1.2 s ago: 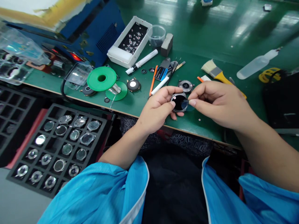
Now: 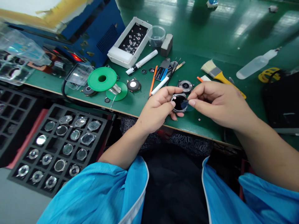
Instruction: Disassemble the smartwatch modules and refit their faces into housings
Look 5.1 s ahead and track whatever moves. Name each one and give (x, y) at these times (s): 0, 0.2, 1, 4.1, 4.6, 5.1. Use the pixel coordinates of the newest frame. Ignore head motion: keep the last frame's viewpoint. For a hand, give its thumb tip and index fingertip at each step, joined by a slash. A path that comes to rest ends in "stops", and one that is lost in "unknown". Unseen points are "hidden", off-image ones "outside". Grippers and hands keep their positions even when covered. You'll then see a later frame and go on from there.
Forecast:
round smartwatch module with glossy face: (179, 103) (179, 103) (180, 103) (160, 104) stops
round metal watch housing: (67, 149) (67, 149) (67, 149) (68, 150) (69, 150) (98, 142)
left hand: (179, 104)/(182, 91) (179, 104)/(183, 91) (181, 106)/(183, 91) (68, 148)/(70, 149) (72, 146)/(69, 151) (108, 133)/(105, 125)

